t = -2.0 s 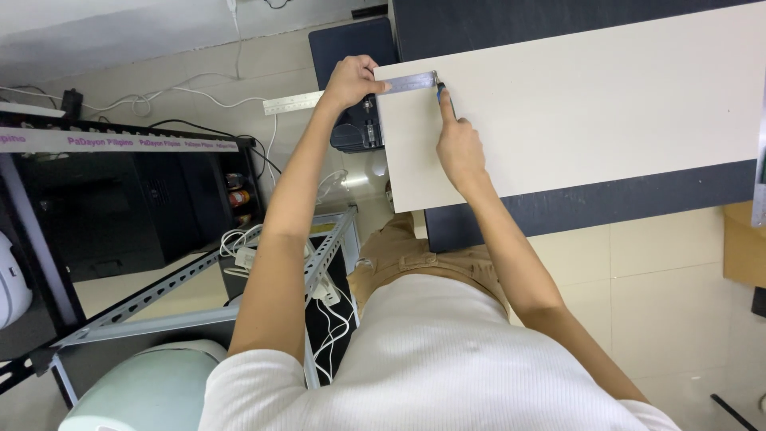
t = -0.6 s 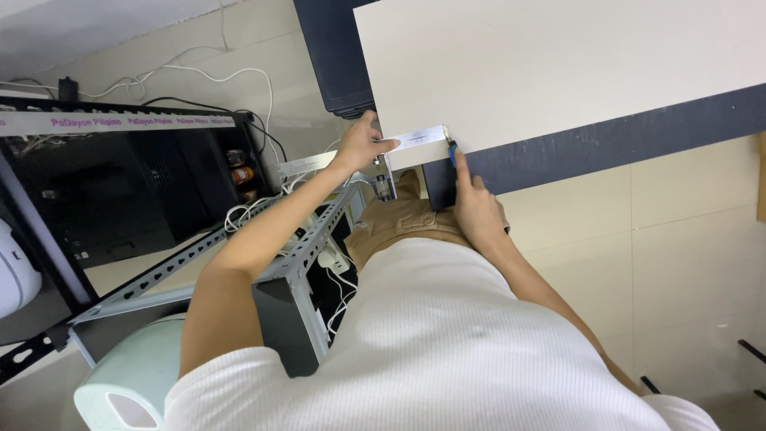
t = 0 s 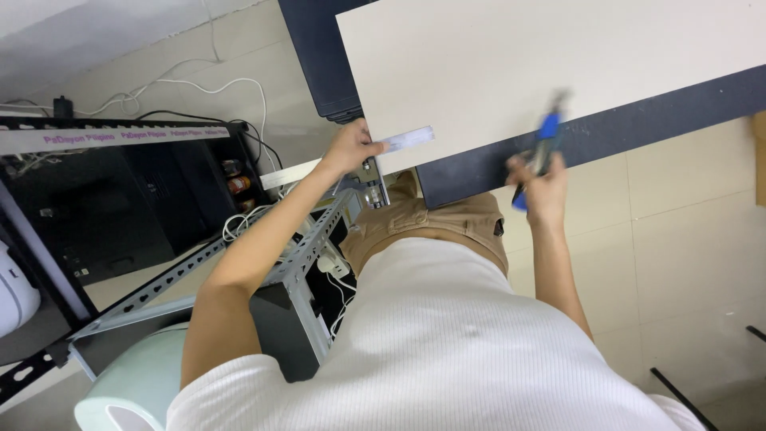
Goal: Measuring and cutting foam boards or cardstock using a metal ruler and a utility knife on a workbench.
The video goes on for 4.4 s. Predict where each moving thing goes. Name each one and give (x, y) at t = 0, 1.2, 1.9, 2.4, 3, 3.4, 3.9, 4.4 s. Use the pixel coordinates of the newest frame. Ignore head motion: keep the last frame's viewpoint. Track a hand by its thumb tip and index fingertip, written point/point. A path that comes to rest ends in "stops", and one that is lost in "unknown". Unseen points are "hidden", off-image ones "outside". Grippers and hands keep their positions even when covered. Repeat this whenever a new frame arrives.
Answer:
large cream board: (557, 62) (624, 38) (560, 70) (564, 67) (582, 95) (582, 95) (540, 76) (569, 39)
combination square: (361, 168) (288, 117) (318, 54) (325, 32) (347, 101) (348, 99) (308, 110) (335, 81)
blue utility knife: (541, 146) outside outside (536, 108) (454, 88) (435, 92) (568, 113) (640, 50)
left hand: (388, 145)/(378, 133) (301, 91)/(294, 75) (345, 27)/outside (362, 17)/outside (377, 82)/(367, 47) (378, 78)/(367, 44) (336, 88)/(332, 74) (365, 51)/(355, 32)
right hand: (510, 158)/(531, 155) outside (561, 4)/outside (529, 121)/(538, 106) (456, 122)/(467, 82) (449, 139)/(433, 87) (524, 143)/(576, 121) (578, 87)/(649, 59)

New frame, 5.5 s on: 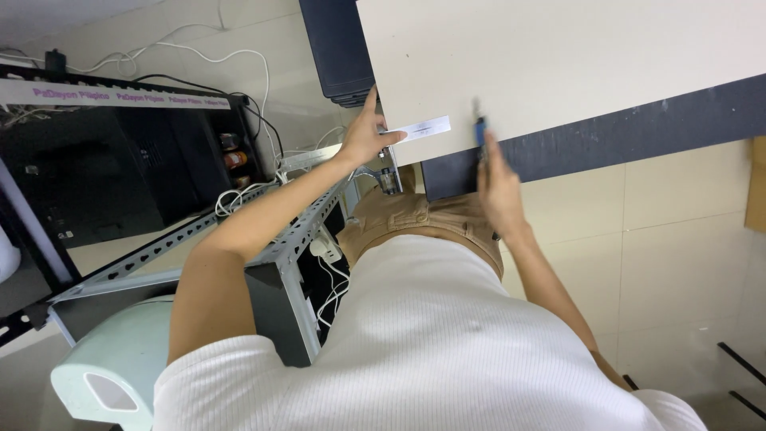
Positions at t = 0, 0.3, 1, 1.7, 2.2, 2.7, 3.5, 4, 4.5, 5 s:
large cream board: (563, 57) (563, 57) (563, 57) (563, 57) (563, 57) (563, 57) (535, 57) (519, 87) stops
combination square: (376, 153) (376, 155) (357, 109) (635, 29) outside outside hidden hidden hidden hidden
blue utility knife: (481, 134) (458, 143) (606, 132) outside outside outside outside (735, 122) (733, 118) (719, 121)
steel ruler: hidden hidden hidden outside outside outside outside (746, 50) (675, 54) (670, 59)
left hand: (406, 137)/(374, 86) (404, 137)/(374, 90) (362, 86)/(360, 85) outside outside (568, 8)/outside (394, 132)/(379, 129) (400, 143)/(379, 123) (651, 101)/(669, 21) (645, 111)/(659, 19)
right hand: (483, 167)/(487, 132) (467, 185)/(458, 146) (566, 152)/(581, 154) outside outside outside outside (709, 155)/(709, 128) (730, 140)/(755, 106) (718, 152)/(736, 113)

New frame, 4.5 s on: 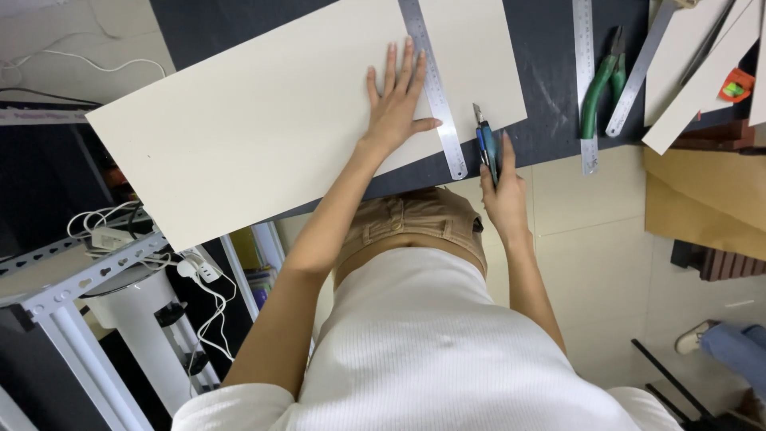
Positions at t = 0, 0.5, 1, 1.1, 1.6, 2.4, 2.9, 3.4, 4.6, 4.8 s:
blue utility knife: (487, 146) (474, 150) (473, 149) (472, 149) (471, 145) (471, 139) (471, 140) (471, 30) outside outside
right hand: (485, 168)/(505, 135) (480, 178)/(483, 142) (478, 181)/(483, 145) (478, 182)/(482, 144) (490, 193)/(479, 141) (490, 193)/(476, 139) (492, 193)/(478, 139) (479, 71)/(480, 17) (464, 41)/outside (443, 30)/outside

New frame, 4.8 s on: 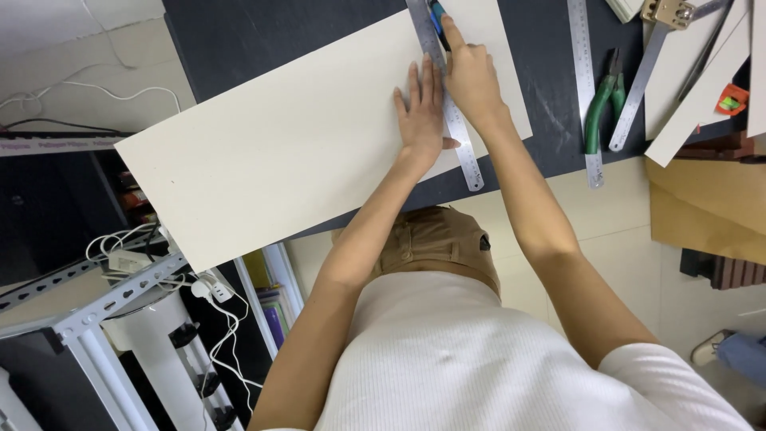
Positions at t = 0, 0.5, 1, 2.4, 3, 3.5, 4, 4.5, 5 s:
large cream board: (329, 132) (329, 132) (329, 132) (329, 132) (329, 132) (291, 136) (225, 102) (279, 106) (347, 137)
blue utility knife: (439, 22) (478, 155) (499, 93) (544, 60) (583, 82) (470, 116) (517, 110) (596, 136) (482, 124)
steel ruler: (445, 93) (445, 93) (445, 93) (445, 93) (445, 93) (444, 88) (462, 88) (547, 68) (423, 97)
narrow cream board strip: hidden hidden hidden (477, 89) (552, 65) (551, 91) stops
left hand: (453, 147)/(436, 66) (454, 148)/(433, 69) (451, 149)/(431, 69) (456, 149)/(431, 66) (251, 172)/(200, 170) (234, 232)/(228, 248) (243, 170)/(205, 183) (232, 41)/(235, 51) (390, 109)/(380, 64)
right hand: (452, 54)/(446, 15) (514, 201)/(485, 155) (516, 103)/(498, 84) (510, 97)/(532, 100) (543, 118)/(581, 101) (454, 166)/(480, 144) (484, 152)/(502, 141) (535, 157)/(554, 155) (459, 157)/(472, 141)

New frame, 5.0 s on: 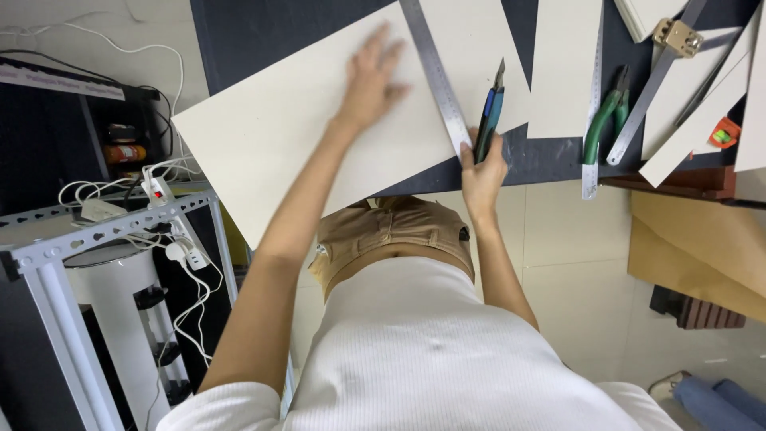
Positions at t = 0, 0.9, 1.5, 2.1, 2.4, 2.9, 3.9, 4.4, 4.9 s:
blue utility knife: (491, 114) (490, 151) (489, 151) (488, 145) (486, 145) (488, 145) (485, 139) stops
steel ruler: (438, 77) (447, 99) stops
left hand: (402, 90)/(399, 42) (456, 135)/(429, 62) stops
right hand: (464, 144)/(479, 129) (502, 182)/(501, 155) (501, 183)/(502, 153) (500, 178)/(498, 149) (500, 180)/(497, 151) (501, 179)/(500, 150) (507, 180)/(495, 145) (512, 186)/(491, 146) (513, 184)/(492, 145)

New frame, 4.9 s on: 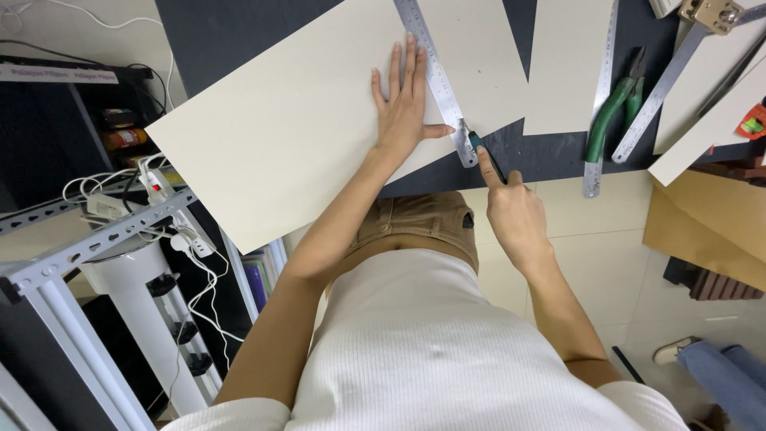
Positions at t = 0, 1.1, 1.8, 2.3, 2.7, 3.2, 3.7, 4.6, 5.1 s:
blue utility knife: (476, 142) (482, 147) (482, 149) (478, 143) (478, 142) (477, 143) (477, 143) outside outside
right hand: (506, 194)/(484, 151) (498, 182)/(493, 150) (496, 183)/(493, 151) (499, 185)/(490, 150) (496, 186)/(487, 149) (497, 186)/(487, 149) (497, 187)/(487, 149) (440, 33)/outside (442, 28)/outside

